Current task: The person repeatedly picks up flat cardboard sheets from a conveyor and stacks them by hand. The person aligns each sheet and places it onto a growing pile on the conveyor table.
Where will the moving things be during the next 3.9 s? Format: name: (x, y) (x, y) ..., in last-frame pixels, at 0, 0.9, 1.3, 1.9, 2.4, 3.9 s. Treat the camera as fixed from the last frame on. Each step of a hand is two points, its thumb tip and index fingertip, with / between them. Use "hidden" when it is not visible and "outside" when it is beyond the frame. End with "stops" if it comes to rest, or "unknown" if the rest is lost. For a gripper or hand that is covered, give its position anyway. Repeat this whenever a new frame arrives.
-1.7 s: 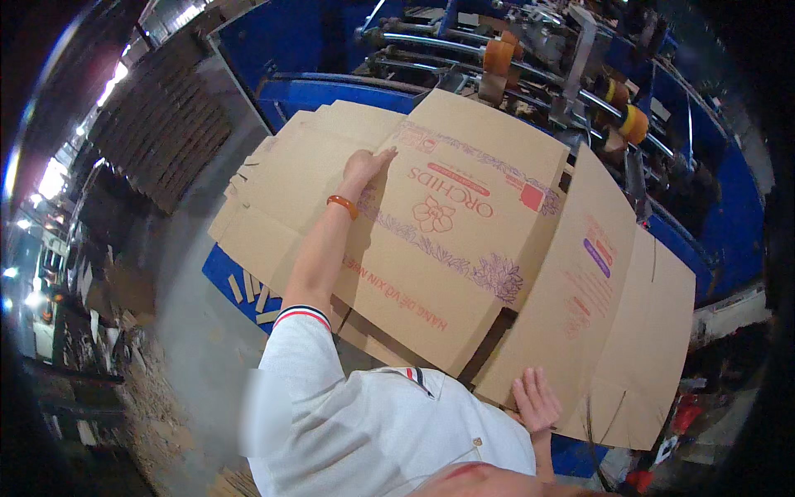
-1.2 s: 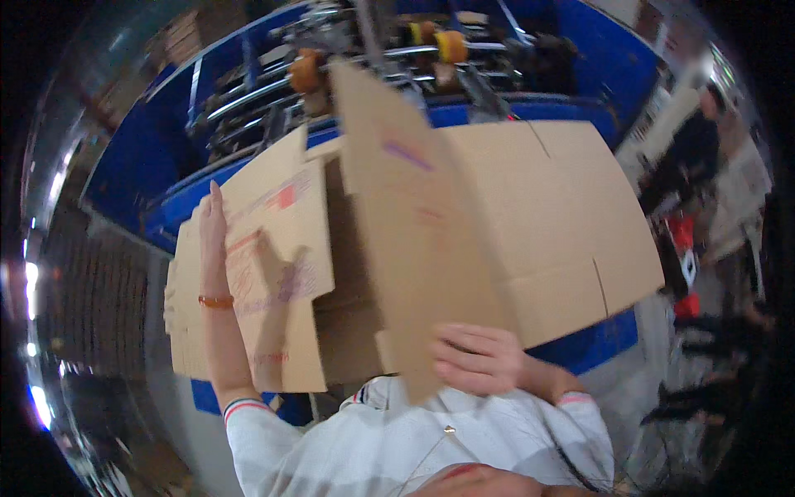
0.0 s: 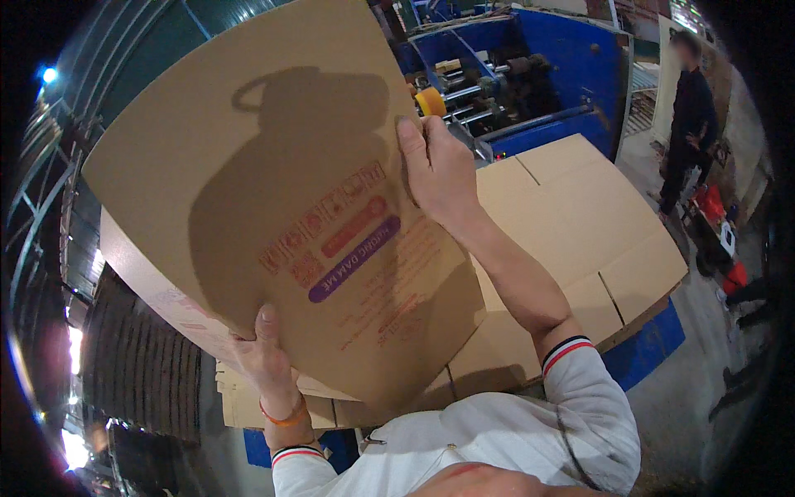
printed cardboard box sheet: (273, 224) (239, 266) (257, 259) (290, 247) (300, 232) (327, 234)
left hand: (257, 308)/(239, 284) (248, 310)/(229, 295) (268, 355)/(255, 328) (257, 334)/(273, 313) (314, 339)/(317, 327) (219, 208)/(232, 192)
right hand: (401, 127)/(415, 134) (387, 154)/(400, 158) (419, 221)/(427, 206) (442, 251)/(444, 235) (442, 281)/(452, 270) (439, 139)/(449, 148)

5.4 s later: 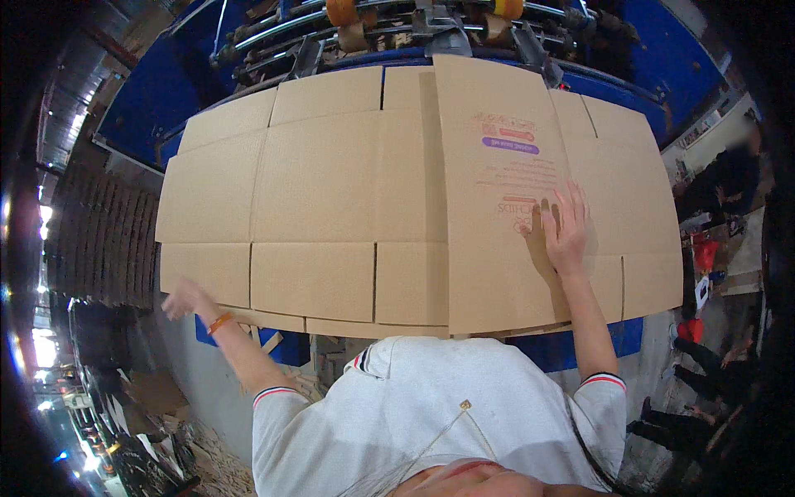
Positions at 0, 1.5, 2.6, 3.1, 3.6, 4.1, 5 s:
printed cardboard box sheet: (397, 193) (428, 183) (413, 87) (391, 32) (391, 32) (391, 32) hidden
printed cardboard box sheet: (609, 211) (609, 211) (609, 211) (302, 227) (355, 191) (369, 179) (404, 156)
left hand: (189, 260)/(174, 273) (355, 293)/(380, 270) (366, 146)/(380, 122) (202, 229)/(197, 234) (107, 291)/(107, 263) (170, 250)/(158, 241) (353, 260)/(380, 235)
right hand: (540, 218)/(557, 189) (524, 283)/(510, 259) (521, 144)/(504, 116) (553, 171)/(552, 156) (576, 240)/(590, 225) (638, 310)/(634, 303) (498, 258)/(485, 233)

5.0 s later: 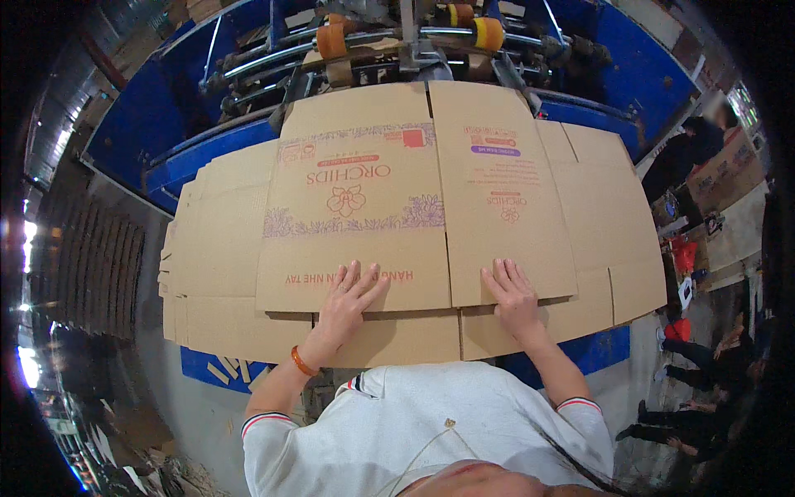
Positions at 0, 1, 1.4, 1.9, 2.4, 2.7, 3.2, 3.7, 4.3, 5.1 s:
printed cardboard box sheet: (416, 199) (394, 155) (392, 142) (403, 134) (384, 69) (384, 69) (384, 69) (384, 69) hidden hidden
printed cardboard box sheet: (416, 333) (416, 333) (416, 333) (416, 333) (364, 250) (354, 242) (323, 248) (394, 253) (415, 228) (408, 180)
left hand: (358, 303)/(386, 277) (355, 204)/(341, 173) (352, 198)/(321, 174) (338, 210)/(288, 199) (192, 253)/(182, 263) (195, 258)/(188, 275) (151, 238)/(136, 252) (245, 420)/(199, 338) (211, 281)/(204, 273) (344, 275)/(370, 252)
right hand: (501, 292)/(488, 269) (495, 190)/(497, 165) (494, 183)/(502, 157) (491, 190)/(505, 165) (492, 157)/(511, 136) (497, 155)/(514, 137) (508, 178)/(517, 162) (590, 304)/(620, 307) (622, 327)/(625, 319) (490, 268)/(478, 243)

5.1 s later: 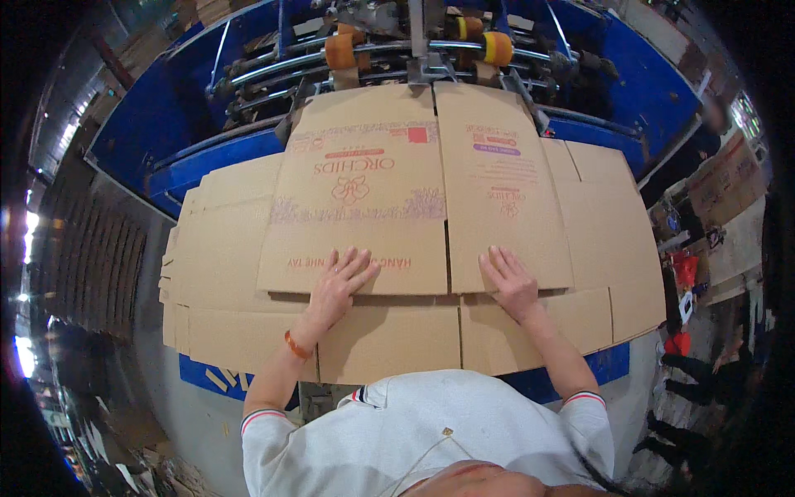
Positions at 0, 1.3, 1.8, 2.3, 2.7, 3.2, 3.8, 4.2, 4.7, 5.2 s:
printed cardboard box sheet: (416, 193) (401, 81) (401, 81) (401, 81) (401, 81) hidden hidden hidden hidden hidden
printed cardboard box sheet: (416, 323) (416, 323) (339, 249) (384, 248) (413, 237) (418, 216) (410, 214) (417, 227) (422, 230) (416, 216)
left hand: (348, 286)/(376, 264) (185, 265)/(182, 270) (150, 259)/(139, 253) (209, 344)/(177, 319) (215, 289)/(205, 281) (351, 318)/(374, 297) (303, 252)/(295, 227) (269, 201)/(271, 217) (271, 196)/(268, 211) (337, 269)/(329, 230)
right hand: (495, 283)/(484, 258) (486, 155)/(500, 132) (499, 187)/(508, 165) (631, 330)/(627, 331) (624, 352)/(632, 342) (506, 309)/(504, 286) (553, 207)/(546, 196) (557, 174)/(545, 181) (555, 179)/(557, 192) (511, 243)/(519, 206)

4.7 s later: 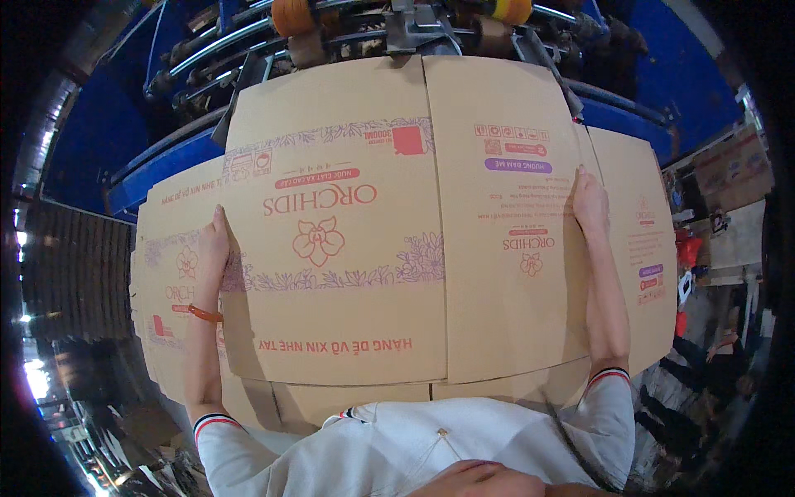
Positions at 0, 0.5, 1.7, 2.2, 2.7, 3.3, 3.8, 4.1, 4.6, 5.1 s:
printed cardboard box sheet: (410, 224) (402, 214) (369, 49) (369, 49) (369, 49) (369, 49) hidden hidden hidden hidden
printed cardboard box sheet: (397, 393) (397, 393) (397, 393) (254, 313) (162, 326) (403, 339) (395, 378) (427, 343) (409, 270) (387, 132)
left hand: (219, 209)/(223, 221) (302, 308)/(285, 260) (156, 269)/(152, 271) (112, 275)/(127, 280) (48, 333)/(49, 310) (169, 405)/(161, 384) (167, 387)/(158, 376) (261, 384)/(250, 370) (325, 353)/(352, 336) (291, 212)/(285, 185)
right hand: (581, 170)/(580, 183) (527, 270)/(541, 218) (459, 122)/(466, 104) outside unknown

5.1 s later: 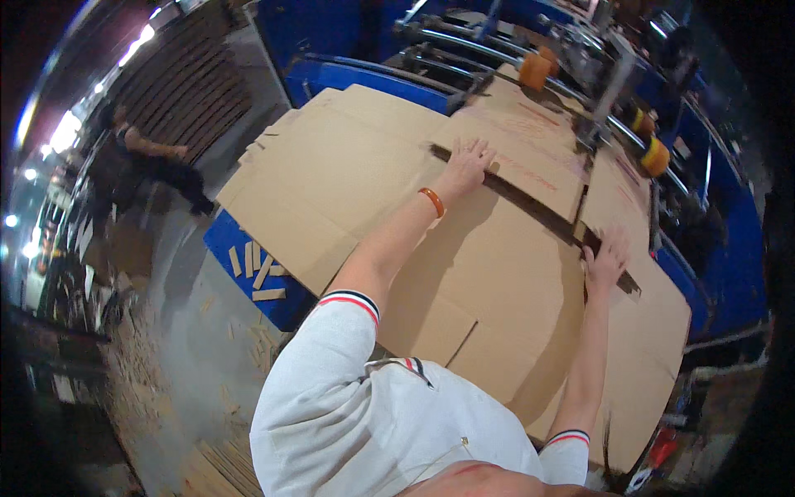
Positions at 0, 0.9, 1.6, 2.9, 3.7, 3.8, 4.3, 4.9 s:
printed cardboard box sheet: (559, 168) (573, 130) (573, 130) hidden hidden hidden hidden hidden
printed cardboard box sheet: (460, 261) (454, 242) (477, 260) (525, 246) (513, 244) (512, 244) (510, 253) (509, 252)
left hand: (475, 167)/(484, 148) (286, 141)/(270, 140) (276, 209)/(259, 176) (416, 282)/(455, 280) (425, 123)/(423, 143) (422, 128)/(413, 144) (419, 130)/(407, 140) (422, 311)/(450, 270)
right hand: (591, 250)/(609, 228) (623, 325)/(630, 318) (598, 475)/(596, 467) (531, 369)/(538, 342) (645, 275)/(620, 273) (647, 278)/(625, 275) (642, 279)/(634, 292) (517, 375)/(545, 338)

